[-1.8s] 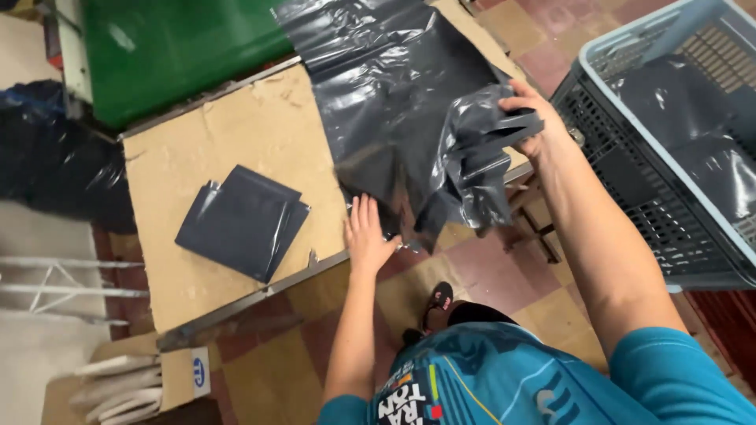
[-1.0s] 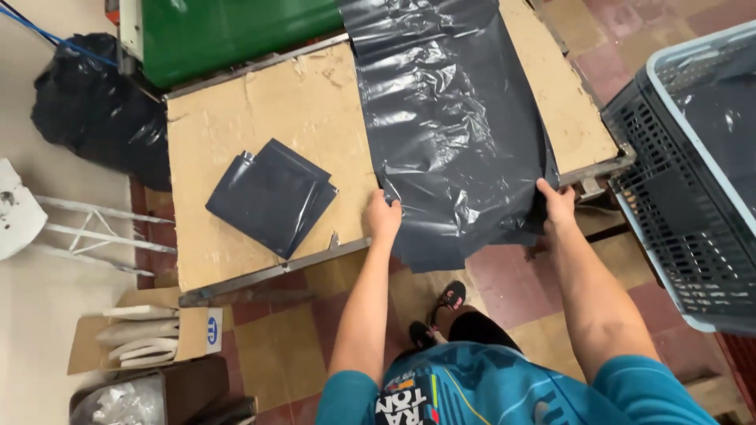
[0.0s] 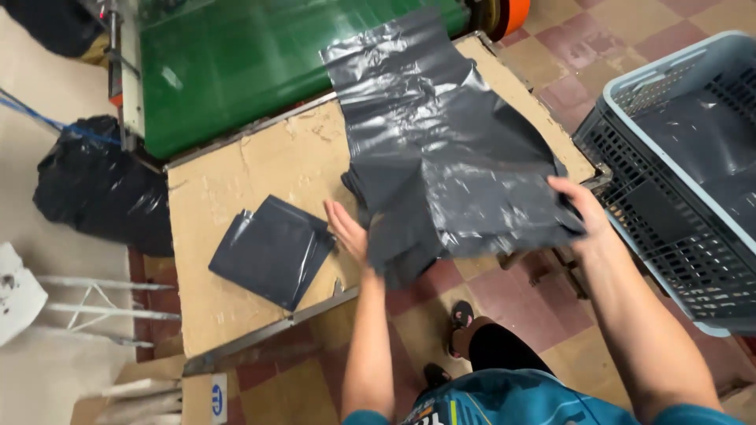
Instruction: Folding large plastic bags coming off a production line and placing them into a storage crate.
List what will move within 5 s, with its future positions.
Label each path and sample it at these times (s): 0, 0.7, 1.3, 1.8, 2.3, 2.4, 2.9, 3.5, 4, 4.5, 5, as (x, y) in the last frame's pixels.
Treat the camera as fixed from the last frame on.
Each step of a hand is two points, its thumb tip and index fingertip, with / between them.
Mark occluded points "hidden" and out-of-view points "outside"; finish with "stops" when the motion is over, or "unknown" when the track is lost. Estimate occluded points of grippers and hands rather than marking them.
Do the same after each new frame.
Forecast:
large black plastic bag bundle: (443, 159) (433, 110) (428, 124) (432, 140) (435, 150) (432, 158) (438, 174) (452, 171) (455, 172) (461, 176) (471, 175)
left hand: (381, 210)/(334, 202) (357, 79)/(343, 74) (383, 198)/(370, 204) (435, 157)/(425, 134) (440, 145)/(430, 133) (435, 137)/(429, 134) (370, 161)/(387, 173) (444, 177)/(433, 155) (418, 239)/(412, 240) (412, 155)/(412, 175) (435, 163)/(423, 161)
right hand: (549, 179)/(536, 184) (516, 19)/(495, 48) (515, 157)/(525, 162) (445, 151)/(438, 131) (438, 103)/(435, 65) (438, 105)/(433, 72) (500, 166)/(496, 162) (422, 168)/(424, 144) (445, 240)/(435, 206) (489, 210)/(483, 216) (490, 204)/(496, 209)

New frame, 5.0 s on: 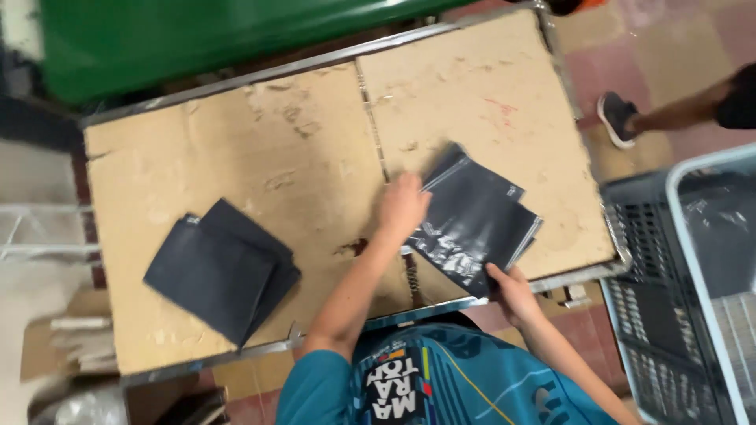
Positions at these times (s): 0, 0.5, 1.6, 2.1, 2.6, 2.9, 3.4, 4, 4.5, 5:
large black plastic bag bundle: (472, 220) (435, 226) (237, 263) (284, 292) (736, 249) (734, 242) (709, 229) (700, 222) stops
stack of folded black bags: (221, 272) (229, 264) (277, 250) (303, 268) (684, 236) (691, 239) (690, 229) hidden hidden hidden
large black plastic bag bundle: hidden hidden hidden hidden outside outside outside outside (410, 60) (438, 37)
left hand: (432, 198)/(419, 189) (239, 248)/(224, 233) (193, 241)/(174, 221) (272, 282)/(270, 264) (480, 295)/(484, 282) (492, 295)/(494, 286) (485, 308)/(483, 301) (359, 303)/(354, 299) (337, 105)/(319, 105) (367, 101)/(331, 100)
right hand: (484, 259)/(489, 258) (473, 230)/(480, 213) (257, 282)/(266, 279) (307, 288)/(315, 253) outside (755, 266)/(745, 263) (720, 258)/(707, 254) (553, 145)/(594, 123) (525, 83)/(554, 89) (503, 74)/(511, 69)

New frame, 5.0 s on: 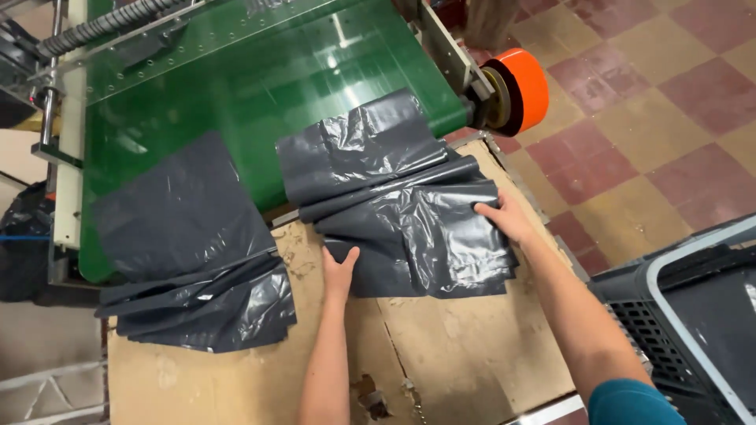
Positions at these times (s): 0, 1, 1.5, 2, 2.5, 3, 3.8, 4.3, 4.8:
large black plastic bag bundle: (399, 198) (387, 375) outside outside (394, 312) (396, 313) (404, 384) (412, 387) (413, 385)
left hand: (354, 247)/(323, 247) (340, 415)/(320, 411) outside outside (320, 317)/(306, 306) (417, 328)/(404, 304) (300, 341)/(311, 334) (395, 389)/(372, 351) outside
right hand: (471, 207)/(477, 199) (484, 369)/(479, 372) outside (605, 341)/(561, 331) (451, 250)/(462, 238) (417, 232)/(405, 184) (489, 395)/(480, 379) (419, 343)/(419, 308) outside

